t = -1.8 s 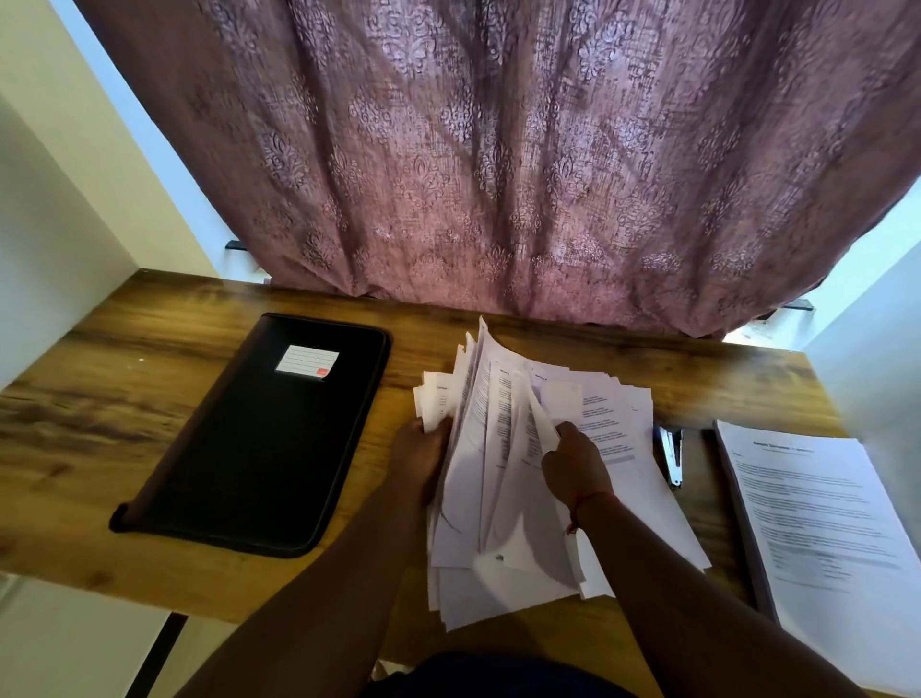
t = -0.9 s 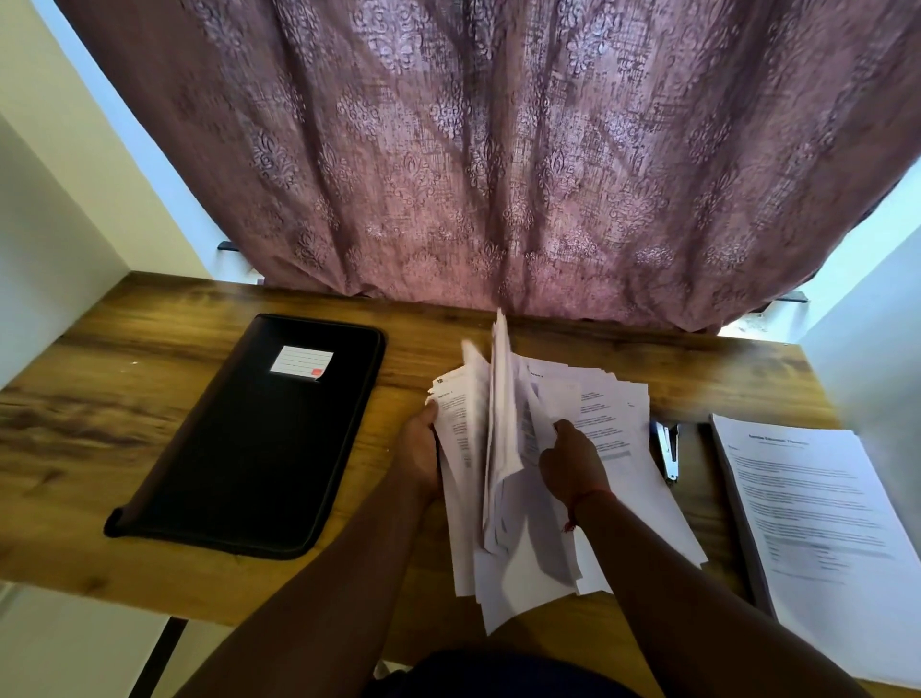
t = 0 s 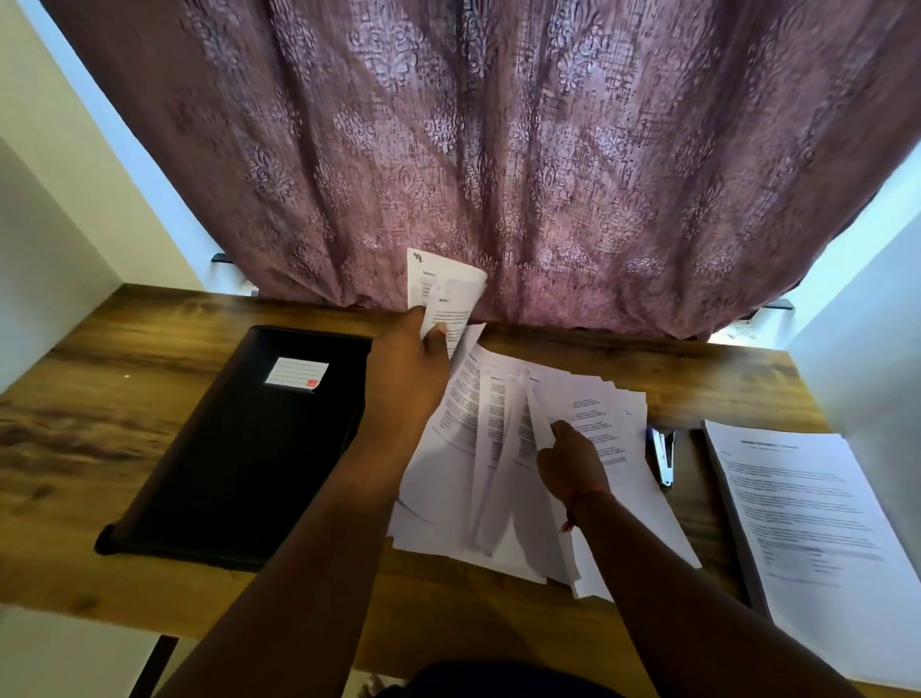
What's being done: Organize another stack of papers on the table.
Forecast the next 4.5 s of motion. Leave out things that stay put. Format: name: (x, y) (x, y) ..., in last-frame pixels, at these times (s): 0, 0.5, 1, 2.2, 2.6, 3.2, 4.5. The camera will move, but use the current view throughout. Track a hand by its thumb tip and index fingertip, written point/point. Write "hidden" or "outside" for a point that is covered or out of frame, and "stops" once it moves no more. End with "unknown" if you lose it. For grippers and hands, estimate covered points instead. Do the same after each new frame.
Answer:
thin set of printed pages: (597, 468) (597, 475) (605, 437) (599, 498) (600, 491) (605, 493) (593, 493)
loose pile of printed papers: (475, 468) (475, 468) (482, 480) (451, 456) (472, 453) (479, 452) (497, 432)
left hand: (439, 325)/(432, 309) (479, 287)/(481, 269) (432, 433)/(395, 398) (403, 444)/(381, 429) (451, 454)/(439, 433) (425, 414)/(436, 412) (447, 371)/(448, 381)
right hand: (541, 450)/(538, 434) (570, 435)/(565, 424) (592, 419)/(593, 360) (511, 468)/(512, 452) (518, 457)/(518, 441) (525, 459)/(530, 435) (532, 456)/(534, 431)

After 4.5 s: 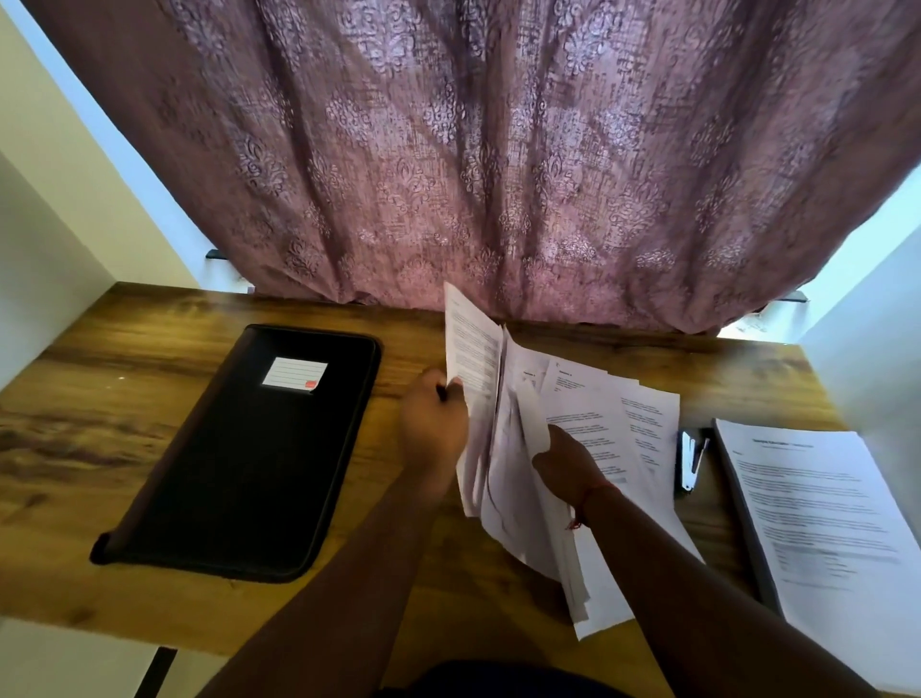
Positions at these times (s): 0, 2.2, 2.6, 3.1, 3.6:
loose pile of printed papers: (504, 439) (508, 435) (519, 442) stops
left hand: (450, 373)/(452, 384) (544, 479)/(555, 463) (538, 470)/(536, 458) (554, 482)/(551, 465) (550, 460)/(535, 416)
right hand: (539, 459)/(540, 431) (520, 431)/(529, 424) (591, 443)/(581, 441) stops

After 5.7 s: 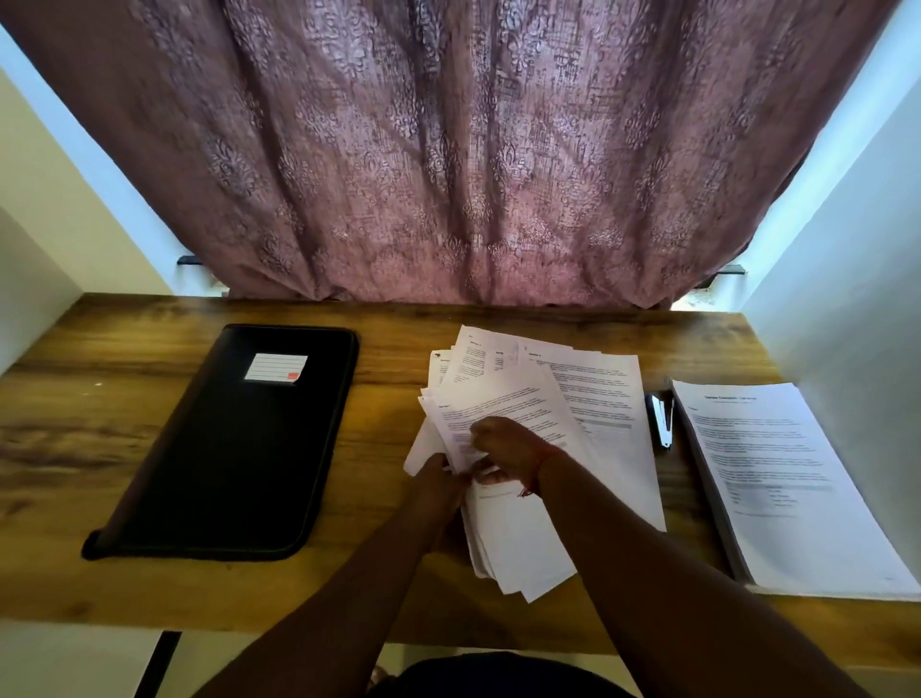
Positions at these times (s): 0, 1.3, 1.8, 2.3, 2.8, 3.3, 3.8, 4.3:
thin set of printed pages: (515, 468) (515, 364) (520, 357) (490, 363) (499, 349) (504, 348) (501, 334) (503, 334)
left hand: (475, 463)/(470, 461) (445, 296)/(430, 257) (453, 295)/(433, 272) (446, 309)/(452, 306) (444, 282)/(443, 267) (455, 300)/(456, 293) (459, 291)/(460, 287) (460, 306)/(464, 302)
right hand: (473, 440)/(469, 446) (577, 305)/(580, 282) (572, 303)/(588, 274) (547, 321)/(542, 316) (563, 291)/(567, 268) (541, 312)/(548, 293) (543, 317)/(544, 310) (537, 343)/(539, 337)

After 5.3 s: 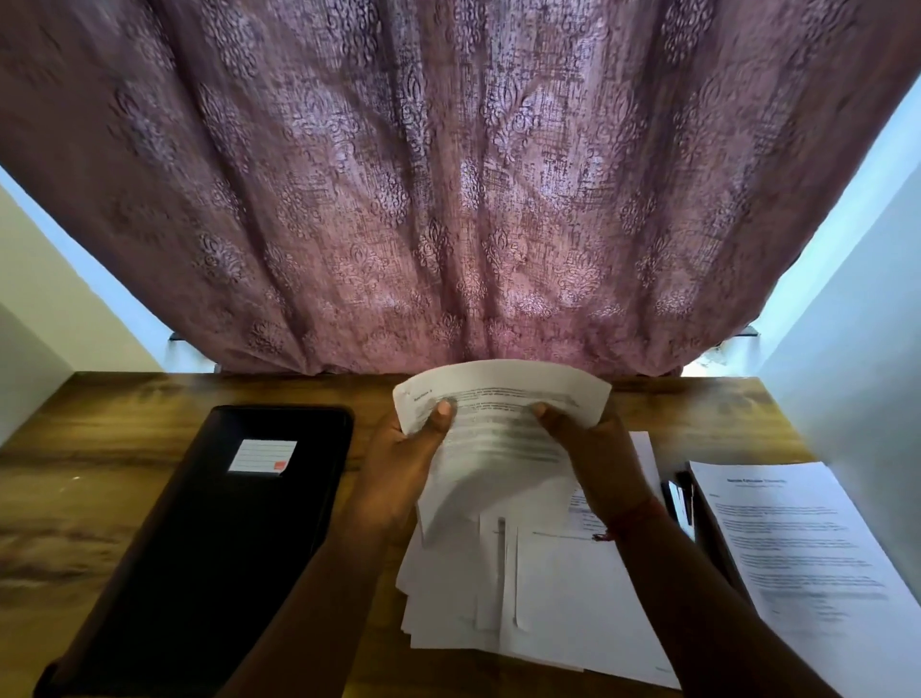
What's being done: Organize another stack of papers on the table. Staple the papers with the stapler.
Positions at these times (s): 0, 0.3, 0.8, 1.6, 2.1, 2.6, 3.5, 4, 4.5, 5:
silver stapler: (681, 508) (681, 508) (681, 508) (681, 508) (681, 508) (681, 508) (657, 483) (645, 465) (633, 422) (552, 389)
thin set of printed pages: (498, 443) (496, 443) (491, 446) (491, 439) (491, 438) (503, 496) (504, 522) (503, 522) (508, 519) (524, 520)
left hand: (448, 401)/(454, 391) (444, 404)/(453, 404) (416, 391)/(424, 374) (443, 408)/(451, 398) (446, 426)/(455, 412) (455, 452)/(457, 440) (454, 469)/(444, 458) (451, 471)/(444, 458) (461, 468)/(458, 454) (478, 461)/(480, 443)
right hand: (539, 403)/(543, 389) (537, 412)/(539, 411) (552, 393)/(551, 370) (530, 414)/(527, 416) (541, 424)/(540, 423) (547, 442)/(539, 434) (660, 503)/(668, 476) (644, 459)/(649, 462) (635, 379)/(602, 398) (534, 404)/(535, 382)

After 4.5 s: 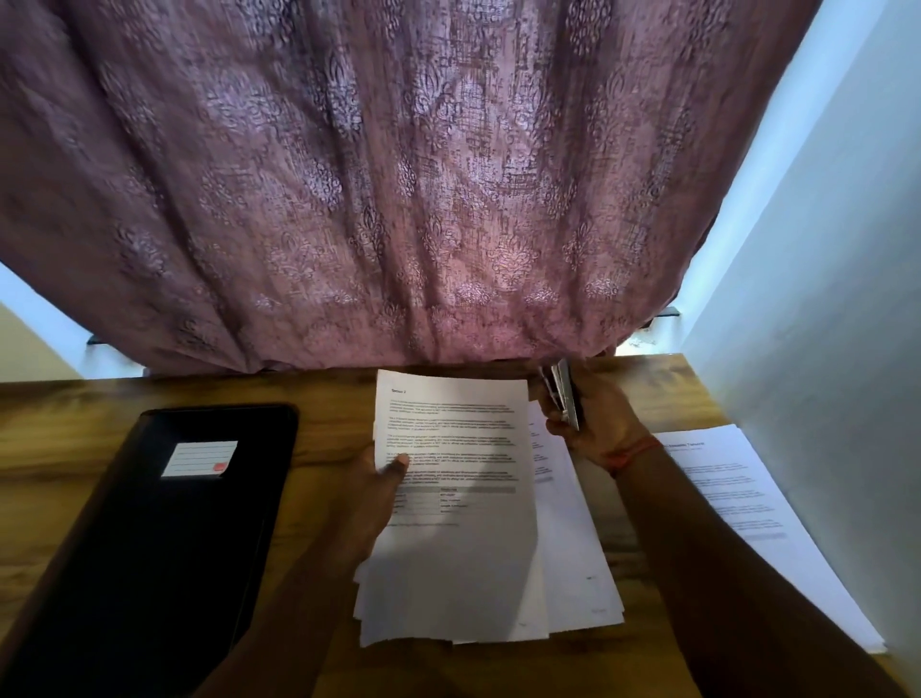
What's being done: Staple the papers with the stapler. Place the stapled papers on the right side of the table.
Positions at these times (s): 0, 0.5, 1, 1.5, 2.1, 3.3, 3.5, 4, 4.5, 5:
silver stapler: (563, 393) (487, 367) (454, 359) (441, 361) (449, 363) (452, 385) (498, 386) (507, 422) (515, 455) (524, 491)
thin set of printed pages: (453, 496) (467, 495) (477, 497) (480, 507) (478, 508) (445, 525) (417, 522) (415, 504) (601, 496) (728, 536)
left hand: (405, 451)/(403, 438) (420, 442)/(423, 425) (430, 440)/(434, 422) (438, 442)/(444, 426) (439, 440)/(442, 423) (417, 460)/(421, 441) (376, 467)/(373, 447) (368, 450)/(360, 434) (550, 450)/(549, 434) (665, 494)/(662, 491)
right hand: (565, 354)/(536, 374) (473, 383)/(474, 363) (447, 374)/(440, 361) (447, 381)/(432, 366) (457, 388)/(441, 371) (453, 389)/(448, 378) (486, 409)/(495, 404) (472, 482)/(475, 462) (653, 457)/(644, 447) (773, 497)/(768, 471)

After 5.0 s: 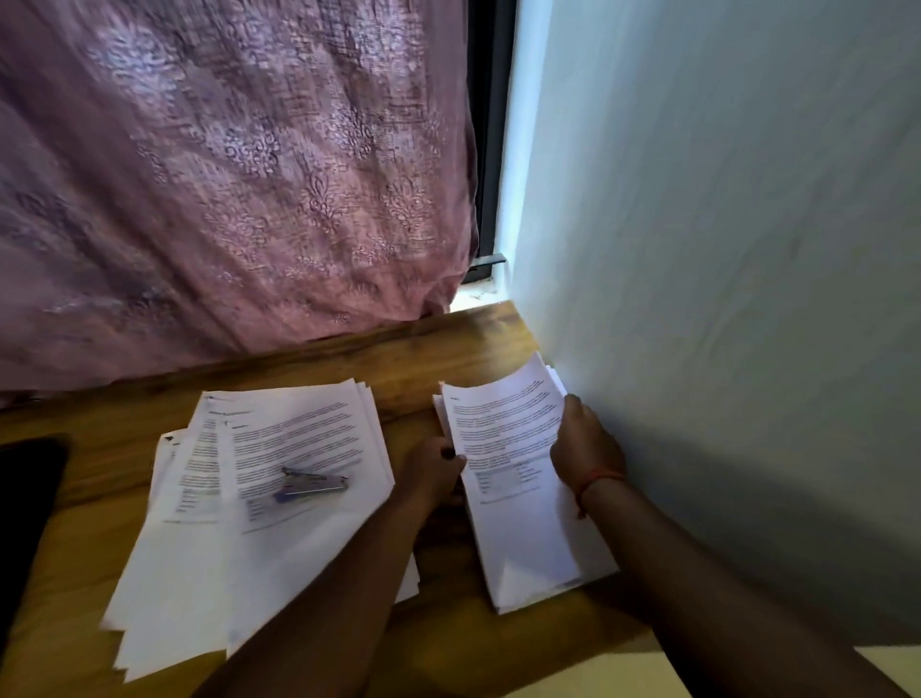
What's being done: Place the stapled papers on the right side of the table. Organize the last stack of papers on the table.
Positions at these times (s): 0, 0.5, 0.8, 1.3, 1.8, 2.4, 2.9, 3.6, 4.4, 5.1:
silver stapler: (309, 485) (309, 485) (307, 483) (351, 475) (398, 467) stops
loose pile of printed papers: (266, 518) (266, 518) (266, 518) (266, 518) (266, 518) (266, 518) (222, 543) (219, 546) (227, 546) (249, 542)
single printed sheet: hidden hidden hidden hidden hidden hidden hidden hidden (175, 482) (17, 467)
left hand: (463, 454)/(466, 450) (415, 444)/(407, 442) (288, 483)/(290, 471) (232, 545)/(239, 505) (225, 551)/(230, 511) (195, 544)/(175, 513) (206, 543)/(207, 522) (197, 539)/(205, 514) (195, 534)/(199, 527) outside
right hand: (566, 435)/(565, 409) (512, 446)/(503, 411) (363, 471)/(361, 445) (334, 478)/(336, 467) (317, 485)/(316, 456) (245, 546)/(259, 487) (200, 531)/(211, 511) (213, 515)/(220, 518) (186, 507)/(222, 508) (197, 512)/(220, 501)

